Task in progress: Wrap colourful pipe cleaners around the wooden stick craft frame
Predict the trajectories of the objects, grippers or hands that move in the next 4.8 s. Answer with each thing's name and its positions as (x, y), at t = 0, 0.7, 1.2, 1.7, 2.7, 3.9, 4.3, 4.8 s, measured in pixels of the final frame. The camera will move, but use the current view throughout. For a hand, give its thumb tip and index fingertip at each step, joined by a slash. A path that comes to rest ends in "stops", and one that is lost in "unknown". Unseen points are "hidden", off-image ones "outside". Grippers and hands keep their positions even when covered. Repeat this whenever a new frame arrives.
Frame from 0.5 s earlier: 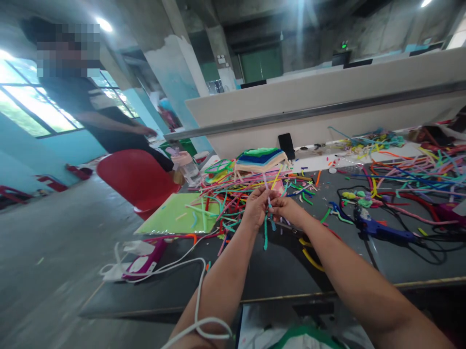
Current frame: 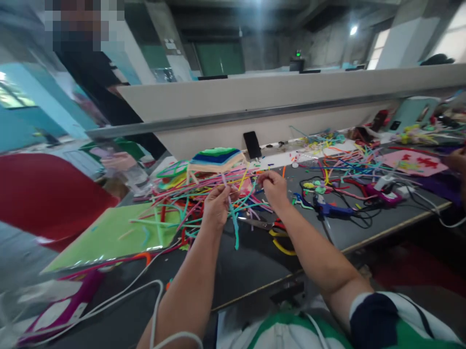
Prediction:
striped pipe cleaner umbrella craft: (217, 163) (221, 161) (227, 160) (243, 162) (274, 204) (260, 200) (256, 194) (253, 191)
scissors with red and yellow handles: (275, 232) (275, 232) (280, 233) (319, 216) (303, 203) (288, 203) (289, 206) (304, 199)
left hand: (232, 187)/(231, 186) (231, 188)/(232, 186) (233, 189)/(236, 186) (242, 191)/(243, 190) (241, 201)/(250, 193) (260, 208)/(270, 198) (260, 201)/(261, 202) (259, 199)/(255, 198)
right hand: (268, 182)/(259, 180) (287, 230)/(278, 222) (291, 237)/(280, 223) (317, 228)/(303, 215) (288, 209)/(297, 198) (271, 206)/(280, 198) (273, 201)/(281, 196) (284, 195)/(299, 187)

